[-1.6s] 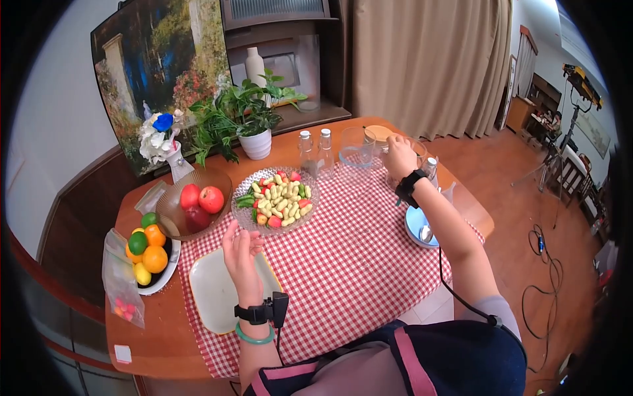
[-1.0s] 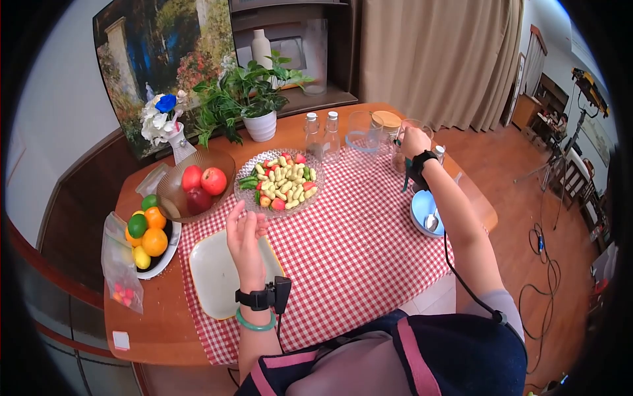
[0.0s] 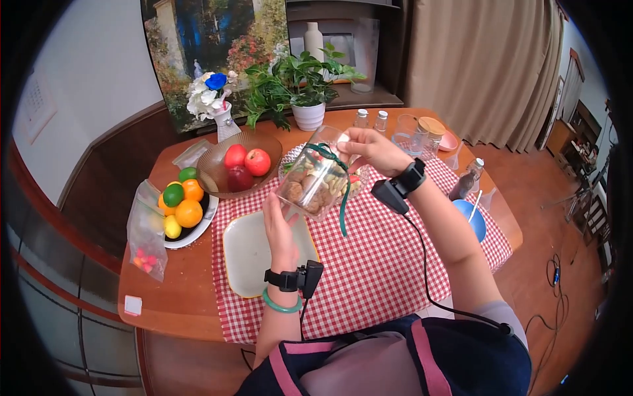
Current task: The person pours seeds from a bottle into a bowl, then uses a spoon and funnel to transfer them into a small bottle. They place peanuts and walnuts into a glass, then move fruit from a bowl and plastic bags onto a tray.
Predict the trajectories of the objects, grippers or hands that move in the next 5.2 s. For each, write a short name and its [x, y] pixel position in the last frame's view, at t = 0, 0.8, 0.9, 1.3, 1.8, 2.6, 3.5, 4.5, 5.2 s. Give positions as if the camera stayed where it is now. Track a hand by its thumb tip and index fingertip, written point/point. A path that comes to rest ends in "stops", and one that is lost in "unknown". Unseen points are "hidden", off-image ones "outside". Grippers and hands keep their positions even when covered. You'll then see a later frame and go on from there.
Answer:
glass jar with green ribbon: [316, 174] [302, 170] [302, 167] [303, 162] [388, 155] [414, 183] [417, 174] stops
left hand: [271, 195]/[277, 188] [262, 196]/[261, 179] [263, 197]/[261, 176] [257, 203]/[260, 171] [284, 195]/[283, 178] [357, 206]/[353, 197] [351, 202]/[350, 203] [400, 160]/[396, 146] [332, 173]/[333, 162]
right hand: [340, 145]/[338, 150] [332, 152]/[321, 154] [332, 152]/[321, 154] [335, 139]/[323, 142] [394, 143]/[399, 147] [428, 169]/[428, 172] [424, 173]/[418, 167] [404, 195]/[424, 158] unknown

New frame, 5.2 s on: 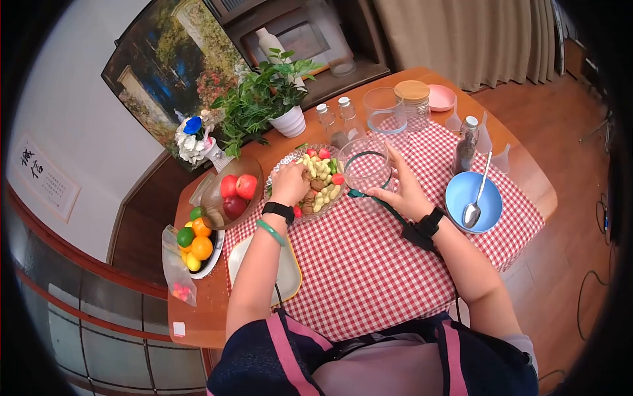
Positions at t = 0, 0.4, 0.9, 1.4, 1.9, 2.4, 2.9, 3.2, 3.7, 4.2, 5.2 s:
left hand: [307, 182]/[306, 170] [315, 158]/[309, 146] [320, 165]/[313, 155] [300, 197]/[300, 187] [355, 159]/[348, 141] [313, 200]/[308, 190] [345, 154]/[338, 139] [332, 165]/[324, 154] [311, 209]/[305, 199] [358, 159]/[348, 140] [294, 181]/[287, 178]

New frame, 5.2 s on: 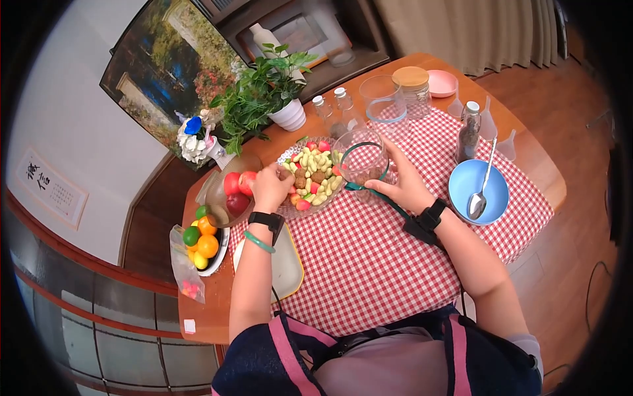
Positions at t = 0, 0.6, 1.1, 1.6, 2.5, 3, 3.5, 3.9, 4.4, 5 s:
walnut: hidden hidden hidden hidden hidden hidden [294, 170] [306, 163] [333, 149] hidden
left hand: [293, 176]/[286, 173] [316, 163]/[310, 155] [320, 170]/[311, 160] [342, 153]/[333, 138] [307, 189]/[298, 182] [340, 148]/[327, 134] [302, 177]/[300, 170] [301, 176]/[296, 173] [338, 156]/[325, 143] [277, 184]/[270, 178]
right hand: [369, 185]/[384, 140] [368, 185]/[383, 140] [368, 185]/[383, 141] [368, 186]/[382, 140] [370, 181]/[383, 141] [385, 160]/[382, 143] [384, 161]/[383, 144] [383, 165]/[384, 150] [384, 163]/[382, 151] [387, 160]/[384, 149]

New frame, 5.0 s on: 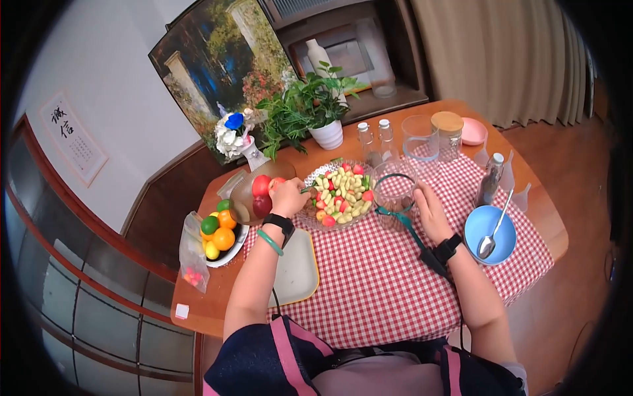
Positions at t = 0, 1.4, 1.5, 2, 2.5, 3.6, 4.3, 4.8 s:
left hand: [310, 195]/[304, 188] [384, 177]/[377, 162] [360, 174]/[354, 159] [312, 201]/[310, 194] [313, 203]/[310, 198] [400, 202]/[397, 193] [336, 191]/[334, 186] [308, 200]/[308, 196]
right hand: [418, 192]/[415, 183] [416, 193]/[415, 181] [416, 193]/[415, 181] [416, 193]/[415, 181] [418, 192]/[415, 184] [435, 180]/[430, 175] [431, 183]/[427, 179] [429, 184]/[425, 180]

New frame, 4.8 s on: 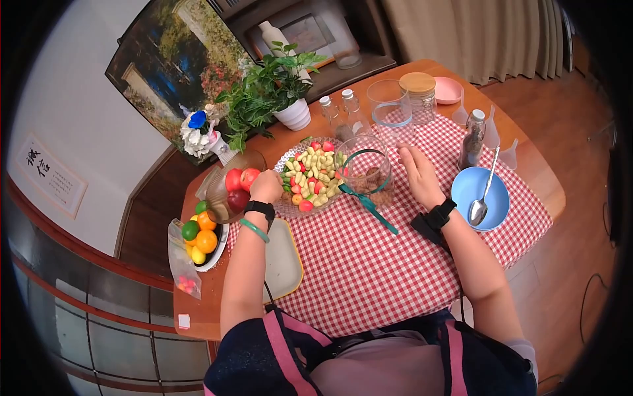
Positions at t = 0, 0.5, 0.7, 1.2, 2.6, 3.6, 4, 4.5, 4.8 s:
glass jar with green ribbon: [366, 171] [366, 171] [366, 171] [366, 171] [430, 116] [444, 122] stops
glass with pale blue ribbon: [390, 108] [390, 108] [390, 108] [390, 108] [390, 108] [385, 114] [363, 155] [340, 194] [342, 197]
left hand: [280, 187]/[281, 183] [293, 199]/[286, 192] [293, 176]/[284, 169] [356, 158]/[346, 138] [278, 205]/[280, 198] [278, 205]/[279, 199] [280, 207]/[282, 201] [300, 212]/[297, 202] [310, 204]/[308, 193]
right hand: [404, 152]/[399, 148] [402, 153]/[399, 149] [402, 154]/[399, 149] [401, 154]/[398, 150] [426, 114]/[430, 112] [383, 110]/[385, 107] [367, 158]/[372, 156] [349, 204]/[353, 198] [346, 165]/[360, 161]

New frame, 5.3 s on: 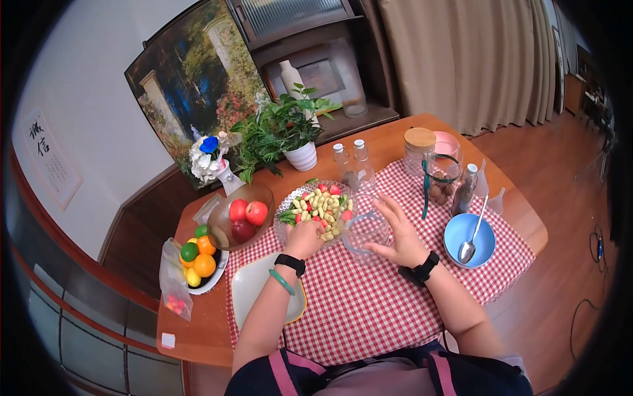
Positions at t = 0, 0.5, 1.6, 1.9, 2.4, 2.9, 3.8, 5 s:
small bunch of peanuts: hidden hidden [327, 232] [330, 229] [376, 249] [376, 249] hidden hidden
left hand: [322, 240]/[321, 236] [329, 241]/[325, 239] [327, 239]/[323, 231] [332, 236]/[326, 231] [352, 204]/[345, 198] [333, 226]/[328, 221] [326, 236]/[321, 234] [337, 234]/[331, 230]

